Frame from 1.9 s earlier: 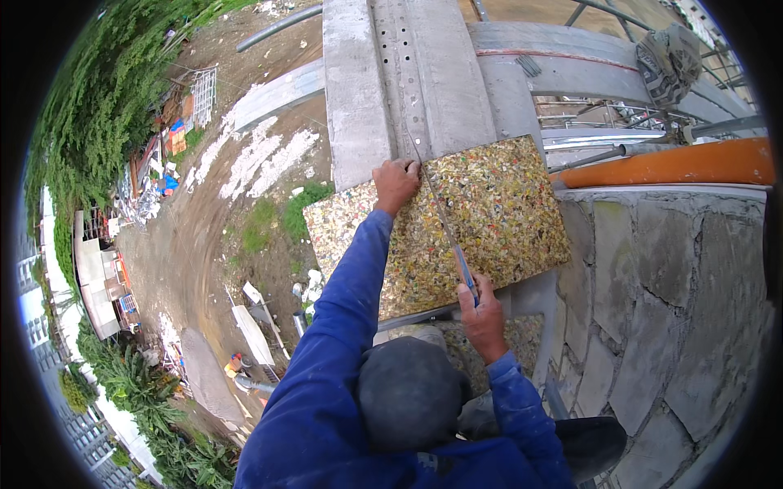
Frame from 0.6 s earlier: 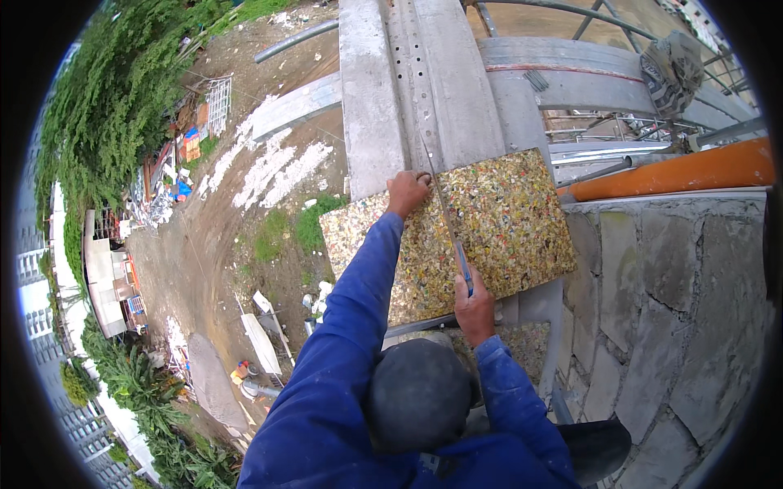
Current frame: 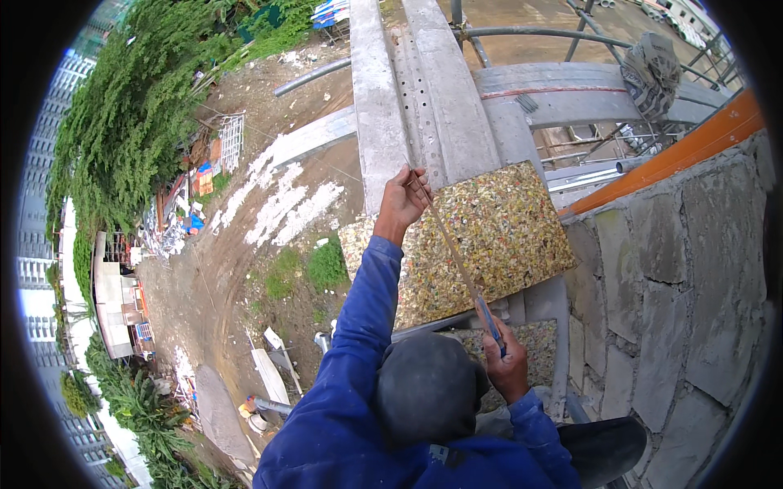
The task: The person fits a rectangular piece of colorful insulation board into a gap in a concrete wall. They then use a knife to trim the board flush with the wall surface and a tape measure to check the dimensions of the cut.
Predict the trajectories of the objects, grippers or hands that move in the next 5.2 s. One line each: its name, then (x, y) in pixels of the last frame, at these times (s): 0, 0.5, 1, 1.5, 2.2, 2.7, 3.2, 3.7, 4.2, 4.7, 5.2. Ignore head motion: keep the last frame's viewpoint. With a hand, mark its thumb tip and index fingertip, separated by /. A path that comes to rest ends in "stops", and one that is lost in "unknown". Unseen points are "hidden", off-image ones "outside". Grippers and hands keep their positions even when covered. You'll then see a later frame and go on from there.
hand saw with orange and blue handle: (465, 275) (483, 322) (515, 286) (491, 287) (520, 266) (476, 252) (463, 229) (467, 239) (449, 195) (452, 194) (458, 224)
left hand: (402, 165)/(420, 171) (450, 201)/(448, 231) (418, 168)/(444, 177) (425, 207)/(446, 213) (438, 199)/(430, 192) (427, 193)/(425, 190) (431, 190)/(425, 193) (435, 191)/(425, 194) (440, 197)/(427, 195) stops
right hand: (486, 338)/(494, 318) (578, 382)/(584, 356) (542, 347)/(550, 339) (507, 338)/(517, 328) (536, 332)/(542, 324) (489, 311)/(498, 295) (480, 275)/(485, 266) (486, 295)/(491, 285) (467, 248)/(474, 239) (468, 253)/(476, 237) (475, 282)/(482, 264)

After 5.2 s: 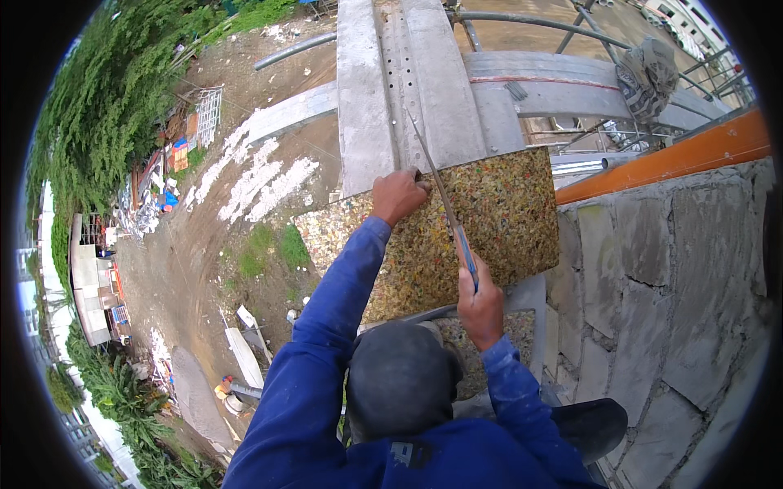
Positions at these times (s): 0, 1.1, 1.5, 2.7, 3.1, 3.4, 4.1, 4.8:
hand saw with orange and blue handle: (450, 214) (496, 266) (461, 215) (477, 273) (470, 251) (464, 177) (454, 184) (442, 187)
colorful speckled insulation board: (433, 230) (432, 232) (433, 234) (432, 235) (435, 236) (445, 244) (445, 254) (428, 258)
left hand: (425, 185)/(414, 181) (426, 191)/(413, 182) (430, 188)/(418, 176) (432, 188)/(417, 186) (433, 191)/(418, 186) (451, 205)/(436, 196) (439, 190)/(427, 192) (434, 201)/(423, 194)
right hand: (467, 275)/(473, 256) (503, 349)/(506, 329) (479, 278)/(485, 257) (490, 327)/(497, 301) (485, 310)/(492, 286) (478, 238)/(483, 222) (459, 224)/(460, 215) (453, 229)/(454, 222)

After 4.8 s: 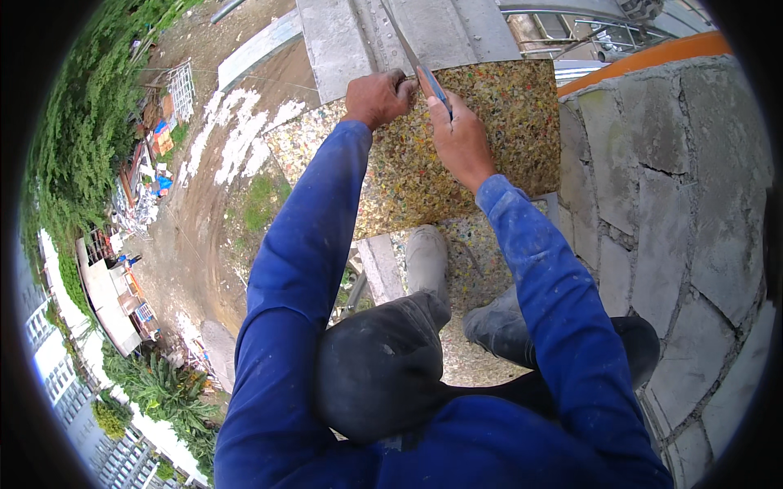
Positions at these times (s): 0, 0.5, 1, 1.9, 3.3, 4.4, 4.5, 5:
hand saw with orange and blue handle: (414, 61) (404, 70) (448, 167) (457, 186) (412, 82) (448, 183) (453, 187) (451, 179)
left hand: (413, 87)/(400, 83) (404, 104)/(389, 97) (406, 115)/(393, 103) (406, 114)/(392, 104) (407, 115)/(395, 107) (399, 121)/(385, 114) stops
right hand: (432, 102)/(435, 98) (417, 104)/(421, 98) (458, 214)/(465, 194) (468, 234)/(475, 208) (434, 129)/(437, 120) (457, 205)/(460, 184) (465, 224)/(469, 199) (466, 219)/(469, 195)

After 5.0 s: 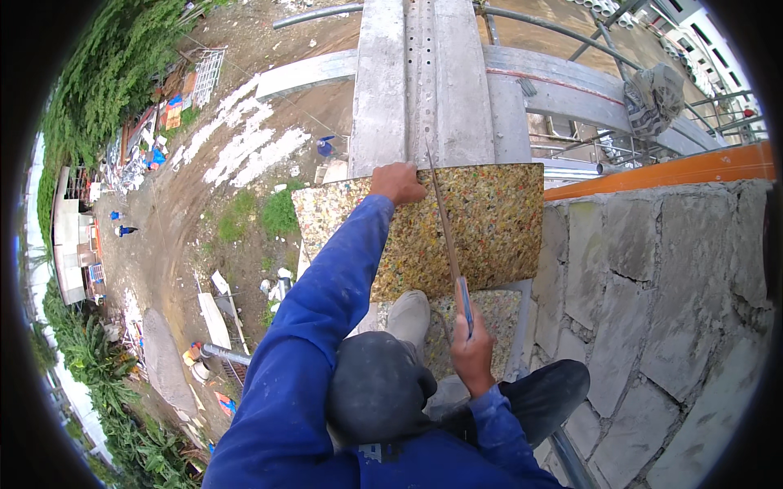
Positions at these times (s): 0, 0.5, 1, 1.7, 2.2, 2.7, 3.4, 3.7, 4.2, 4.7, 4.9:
hand saw with orange and blue handle: (453, 257) (458, 281) (456, 270) (442, 159) (461, 276) (430, 173) (454, 237) (441, 153) (462, 169) (446, 168) (457, 256)
left hand: (422, 193)/(408, 181) (421, 195)/(408, 183) (419, 193)/(405, 182) (426, 197)/(414, 181) (424, 195)/(409, 180) (419, 195)/(403, 182) (423, 194)/(409, 182) (425, 191)/(415, 179) (435, 198)/(425, 185) (431, 195)/(415, 182) (421, 193)/(406, 180)
right hand: (457, 293)/(464, 274) (467, 340)/(472, 317) (464, 323)/(472, 301) (446, 212)/(454, 195) (475, 322)/(480, 300) (444, 224)/(450, 216) (465, 293)/(470, 274) (452, 208)/(456, 202) (458, 225)/(467, 208) (453, 227)/(460, 217) (461, 305)/(469, 287)

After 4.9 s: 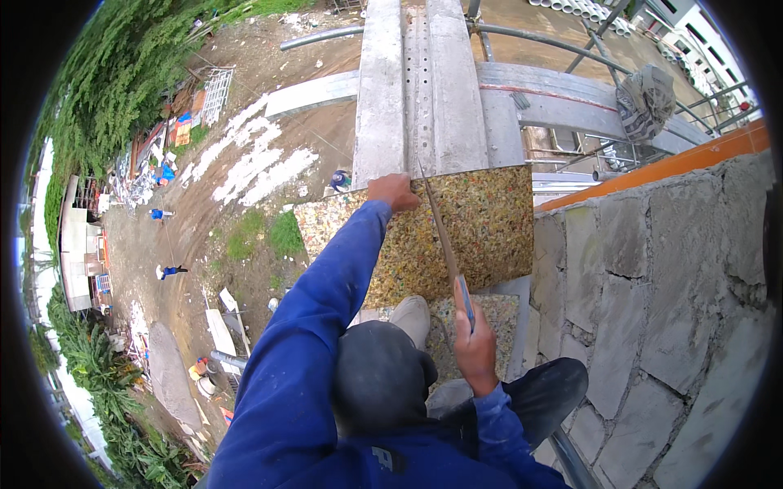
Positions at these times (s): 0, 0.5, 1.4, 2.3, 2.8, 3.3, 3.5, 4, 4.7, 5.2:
hand saw with orange and blue handle: (449, 257) (447, 212) (442, 179) (447, 197) (434, 178) (441, 218) (462, 281) (439, 181) (433, 185) (458, 274)
right hand: (454, 303)/(462, 287) (458, 272)/(462, 261) (448, 239)/(458, 228) (452, 248)/(458, 238) (442, 225)/(450, 214) (451, 269)/(458, 259) (467, 323)/(473, 308) (447, 212)/(454, 210) (452, 223)/(455, 219) (466, 333)/(474, 315)

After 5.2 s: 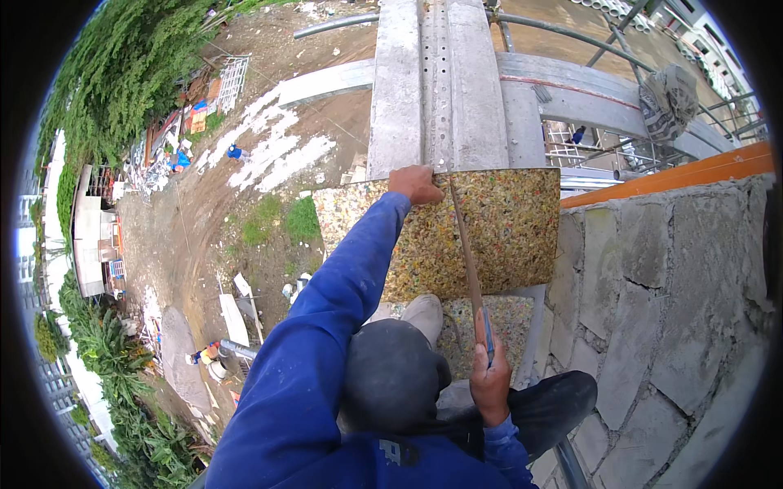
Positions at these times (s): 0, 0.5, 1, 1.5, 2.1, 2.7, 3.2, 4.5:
hand saw with orange and blue handle: (473, 281) (453, 190) (474, 325) (451, 212) (539, 259) (498, 239) (624, 454) (624, 454)
colorful speckled insulation board: (440, 233) (437, 234) (441, 234) (436, 234) (444, 233) (449, 227) (508, 227) (508, 227)
left hand: (441, 197)/(426, 184) (441, 201)/(423, 188) (434, 194)/(425, 186) (438, 198)/(422, 185) (430, 192)/(423, 172) (408, 253)/(400, 228) (590, 178)/(598, 128) unknown
right hand: (478, 338)/(487, 320) (458, 211)/(466, 210) (477, 349)/(489, 330) (463, 238)/(471, 232) (501, 339)/(524, 318) (452, 313)/(461, 294) (545, 426)/(553, 420) (440, 487)/(443, 477)

